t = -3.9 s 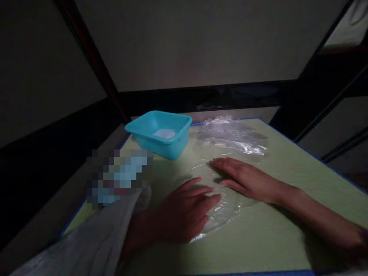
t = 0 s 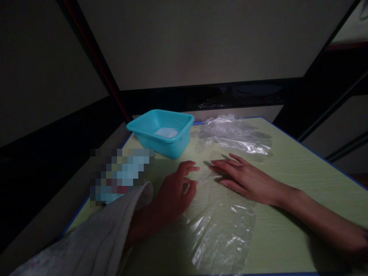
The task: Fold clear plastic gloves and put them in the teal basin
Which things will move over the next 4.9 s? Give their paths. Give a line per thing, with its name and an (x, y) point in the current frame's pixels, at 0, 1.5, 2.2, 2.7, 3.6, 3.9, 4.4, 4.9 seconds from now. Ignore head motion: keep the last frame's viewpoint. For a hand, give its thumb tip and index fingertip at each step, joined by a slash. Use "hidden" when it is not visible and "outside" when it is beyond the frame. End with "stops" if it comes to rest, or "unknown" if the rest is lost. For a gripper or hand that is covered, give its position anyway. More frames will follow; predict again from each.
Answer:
clear plastic glove: (221, 215) (226, 201) (236, 206) (231, 212) (230, 213) (230, 212) (224, 207) (226, 210)
left hand: (193, 183)/(196, 167) (203, 211)/(221, 198) (210, 231)/(237, 222) (198, 190)/(205, 170) (206, 172)/(205, 161) (201, 169)/(203, 160) (191, 177)/(198, 166) (205, 176)/(208, 161)
right hand: (220, 182)/(209, 166) (231, 162)/(221, 152) (231, 161)/(221, 161) (229, 166)/(218, 156) (230, 170)/(217, 172) (232, 163)/(221, 165) (229, 164)/(219, 153) (227, 165)/(217, 164)

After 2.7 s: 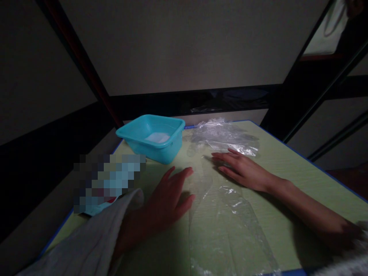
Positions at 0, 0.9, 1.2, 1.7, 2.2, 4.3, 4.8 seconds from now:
clear plastic glove: (223, 215) (220, 217) (220, 216) (216, 210) (216, 214) (209, 193) (211, 193)
left hand: (190, 195)/(196, 174) (196, 177)/(196, 165) (191, 174)/(194, 164) (183, 181)/(189, 170) (195, 180)/(199, 165) (198, 191)/(197, 190) (194, 186)/(203, 188)
right hand: (219, 169)/(209, 159) (219, 173)/(208, 175) (221, 166)/(211, 169) (219, 167)/(210, 156) (216, 168)/(207, 168) unknown

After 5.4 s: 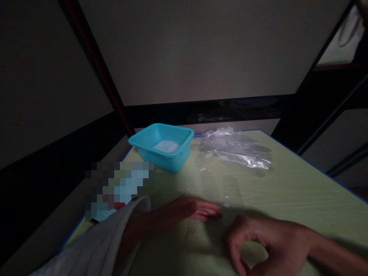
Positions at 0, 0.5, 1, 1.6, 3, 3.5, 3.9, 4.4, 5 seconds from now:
clear plastic glove: (219, 211) (234, 207) (222, 199) (217, 196) (216, 199) (216, 196) (217, 202) (216, 201) (217, 204)
left hand: (196, 206)/(220, 210) (210, 224)/(225, 221) (201, 191)/(213, 199) (201, 187)/(212, 198) (198, 222)/(193, 182) (196, 205)/(180, 170) (195, 217)/(185, 176) (192, 208)/(184, 173) (194, 217)/(189, 178)
right hand: outside (232, 198)/(229, 201) (256, 191)/(233, 193) (233, 193)/(230, 197) (238, 217)/(237, 189) (238, 197)/(239, 177) (240, 204)/(236, 180) (238, 199)/(238, 179) (242, 214)/(232, 184)

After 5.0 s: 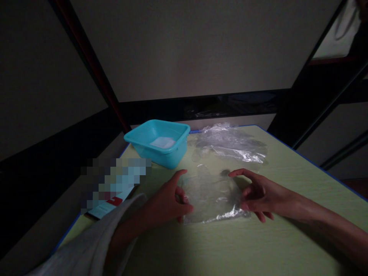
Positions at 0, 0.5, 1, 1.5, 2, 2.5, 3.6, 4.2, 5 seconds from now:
left hand: (191, 210)/(186, 173) (190, 212)/(187, 174) (191, 209)/(188, 175) (190, 195)/(187, 172) (201, 219)/(208, 189) (204, 227)/(206, 188) (208, 226)/(210, 190) (201, 212)/(208, 184) (195, 199)/(200, 185)
right hand: (236, 204)/(228, 178) (237, 212)/(226, 181) (240, 212)/(226, 179) (237, 194)/(230, 176) (234, 218)/(216, 182) (236, 231)/(218, 184) (227, 221)/(213, 179) (235, 190)/(220, 177) (239, 244)/(227, 227)

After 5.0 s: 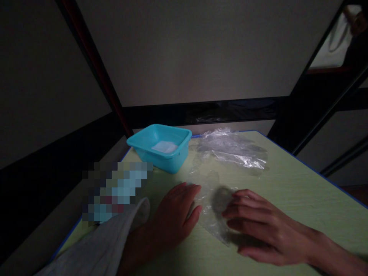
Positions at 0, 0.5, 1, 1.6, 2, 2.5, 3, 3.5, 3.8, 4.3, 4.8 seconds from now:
clear plastic glove: (213, 205) (213, 199) (212, 195) (213, 192) (214, 192) (212, 191) (212, 190) (213, 190) (213, 190) (213, 188) (214, 182)
left hand: (196, 205)/(202, 190) (194, 204)/(201, 191) (193, 203)/(201, 196) (194, 208)/(203, 197) (198, 214)/(209, 200) (206, 233)/(219, 207) (206, 233)/(218, 209) (205, 233)/(217, 206) (204, 224)/(213, 211) (202, 222)/(213, 208) (190, 202)/(199, 202)
right hand: (241, 252)/(229, 234) (240, 234)/(231, 222) (237, 227)/(230, 229) (246, 212)/(239, 216) (248, 209)/(235, 211) (252, 215)/(236, 209) (252, 217)/(238, 212) (254, 216)/(239, 212) (245, 214)/(239, 216) (245, 212)/(241, 215) (245, 197)/(238, 199)

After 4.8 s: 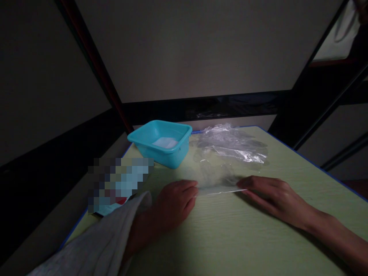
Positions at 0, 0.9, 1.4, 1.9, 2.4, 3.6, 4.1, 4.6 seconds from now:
clear plastic glove: (215, 176) (219, 215) (214, 210) (214, 206) (212, 203) stops
left hand: (191, 196)/(200, 196) (195, 187)/(187, 194) (191, 178)/(187, 183) (189, 175)/(185, 183) (189, 174)/(182, 184) (188, 173)/(183, 184) (189, 173)/(183, 184) (188, 172)/(183, 173)
right hand: (245, 191)/(238, 192) (230, 181)/(240, 187) (225, 182)/(232, 186) (225, 181)/(233, 186) (229, 173)/(233, 182) (230, 183)/(231, 182) (227, 181)/(229, 180) (225, 184)/(231, 185)

